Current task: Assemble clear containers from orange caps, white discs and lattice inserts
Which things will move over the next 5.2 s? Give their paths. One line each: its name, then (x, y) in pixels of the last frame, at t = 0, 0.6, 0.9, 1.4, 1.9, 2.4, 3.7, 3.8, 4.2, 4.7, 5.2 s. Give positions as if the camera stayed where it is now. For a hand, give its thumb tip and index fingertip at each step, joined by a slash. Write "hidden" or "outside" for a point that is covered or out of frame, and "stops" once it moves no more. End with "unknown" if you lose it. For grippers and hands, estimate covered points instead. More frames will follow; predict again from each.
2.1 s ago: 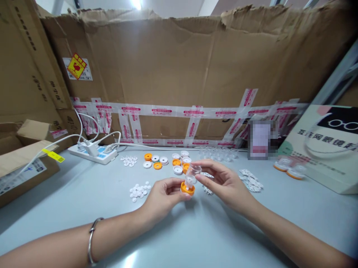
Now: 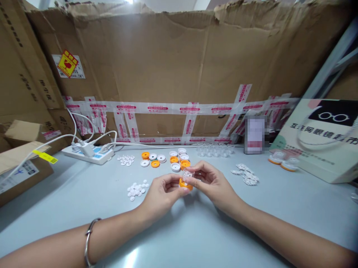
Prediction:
orange cap with white lattice insert: (186, 184) (188, 174) (189, 182) (190, 184) (187, 183) (186, 188) (189, 183) stops
clear plastic cup: (187, 176) (187, 167) (183, 175) (186, 175) (184, 173) (184, 177) (188, 174) stops
left hand: (192, 189)/(189, 181) (183, 178)/(182, 165) (183, 177)/(182, 168) (181, 176)/(188, 165) (179, 173)/(182, 161) (176, 171)/(174, 158) (188, 180)/(188, 177) (188, 182)/(188, 177) (188, 187)/(192, 178) (191, 190)/(192, 183) (190, 191)/(193, 182)
right hand: (186, 178)/(190, 174) (187, 181)/(178, 172) (184, 189)/(181, 180) (188, 182)/(182, 188) (188, 181)/(180, 184) (189, 187)/(179, 191) (189, 183)/(180, 185) (188, 184)/(181, 188) (188, 187)/(178, 190) (189, 191)/(179, 187) (189, 191)/(176, 181)

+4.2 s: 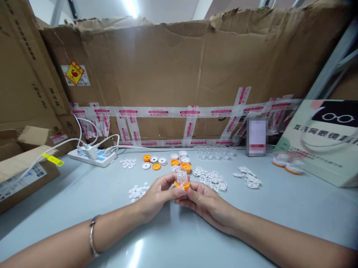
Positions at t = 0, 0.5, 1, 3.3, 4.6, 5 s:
orange cap with white lattice insert: (182, 185) (182, 186) (183, 186) (274, 163) stops
clear plastic cup: (181, 176) (181, 177) (183, 177) (278, 155) (274, 158) (274, 158)
small white disc: hidden hidden hidden hidden (142, 156) (174, 203)
left hand: (186, 189)/(190, 180) (188, 192)/(190, 185) (187, 193)/(192, 184) (183, 186)/(190, 190) (140, 157)/(141, 160) (173, 208)/(171, 210)
right hand: (186, 189)/(176, 192) (186, 192)/(177, 189) (186, 193)/(174, 184) (265, 150)/(278, 153) (207, 171)/(221, 177) (207, 172)/(220, 178)

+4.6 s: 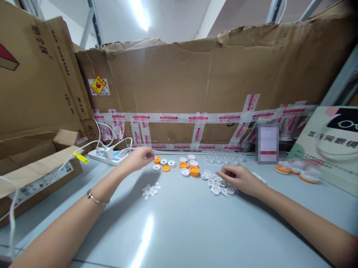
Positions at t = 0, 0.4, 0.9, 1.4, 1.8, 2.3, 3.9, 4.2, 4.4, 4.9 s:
small white disc: (153, 157) (184, 202) (185, 203) hidden hidden hidden hidden hidden hidden hidden
white round cap: (157, 167) (157, 167) (156, 167) (186, 198) (184, 194) (181, 184) stops
tiny white gear: hidden hidden hidden hidden hidden hidden hidden (133, 173) (141, 166) (179, 177)
left hand: (153, 158)/(154, 161) (183, 205)/(181, 208) (157, 167)/(156, 166) (187, 207)/(191, 193) (185, 204)/(188, 194) (177, 171)/(179, 165) (132, 176)/(132, 179) (132, 172)/(131, 176) (141, 167)/(141, 170) (178, 177)/(180, 178)
right hand: (216, 174)/(229, 180) (215, 174)/(228, 181) (216, 174)/(228, 182) (216, 173)/(229, 181) (216, 174)/(228, 182) (204, 181)/(204, 186) unknown

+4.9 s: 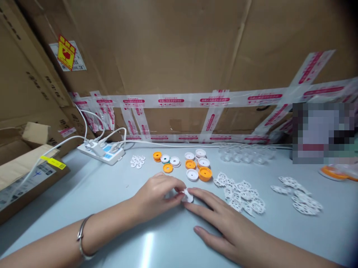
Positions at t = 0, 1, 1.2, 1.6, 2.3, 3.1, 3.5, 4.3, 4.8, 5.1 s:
tiny white gear: hidden hidden hidden hidden hidden hidden hidden (146, 193) (147, 194) (167, 193)
left hand: (182, 192)/(186, 193) (176, 200)/(188, 198) (176, 201)/(189, 195) (173, 201)/(189, 196) (174, 202)/(190, 196) (175, 204)/(187, 197) (164, 186)/(174, 180) (144, 192)/(147, 196) (144, 191)/(147, 195) (164, 192)/(168, 196)
right hand: (199, 229)/(184, 206) (198, 228)/(183, 203) (198, 230)/(184, 201) (199, 230)/(186, 195) (199, 228)/(185, 194) (200, 228)/(184, 196) (199, 228)/(184, 195) (199, 228)/(183, 202) (198, 227)/(181, 202) (200, 226)/(180, 204)

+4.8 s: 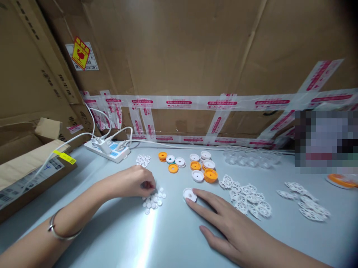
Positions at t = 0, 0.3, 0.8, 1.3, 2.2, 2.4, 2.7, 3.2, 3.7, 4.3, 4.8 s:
white round cap: (190, 195) (189, 195) (190, 196) (190, 195) (190, 194) (190, 194) (190, 194) (190, 197) (194, 210) stops
tiny white gear: (153, 192) (174, 192) (187, 197) (185, 194) (196, 219) (200, 227) (203, 230) (201, 209) (196, 211) stops
left hand: (150, 189)/(153, 194) (172, 191)/(174, 195) (184, 196)/(188, 199) (177, 193)/(185, 194) (177, 207)/(181, 212) (194, 228)/(203, 234) (199, 231)/(207, 238) (192, 210)/(192, 196) (196, 226)/(198, 208) stops
right hand: (204, 227)/(187, 202) (206, 226)/(186, 203) (205, 226)/(186, 204) (205, 226)/(186, 204) (213, 225)/(200, 227) (210, 238)/(199, 238) (213, 235)/(201, 236) (211, 212)/(203, 216) (207, 216)/(198, 218) (209, 214)/(197, 217) (207, 218)/(197, 220)

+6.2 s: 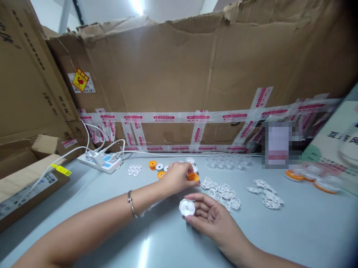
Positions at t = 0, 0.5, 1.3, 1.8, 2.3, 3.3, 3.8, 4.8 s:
orange round cap: (193, 177) (176, 198) (182, 206) (183, 207) (183, 211) (180, 214) (166, 219) (166, 219)
left hand: (200, 184)/(194, 176) (175, 199)/(181, 184) (178, 211)/(186, 201) (178, 213)/(187, 202) (175, 215)/(187, 204) (170, 219)/(184, 207) (171, 219)/(178, 207) (177, 214)/(180, 219)
right hand: (185, 216)/(184, 200) (185, 218)/(180, 196) (185, 217)/(178, 198) (185, 217)/(178, 196) (184, 218)/(175, 198) (184, 224)/(178, 204) (184, 220)/(182, 199) (181, 225)/(181, 205)

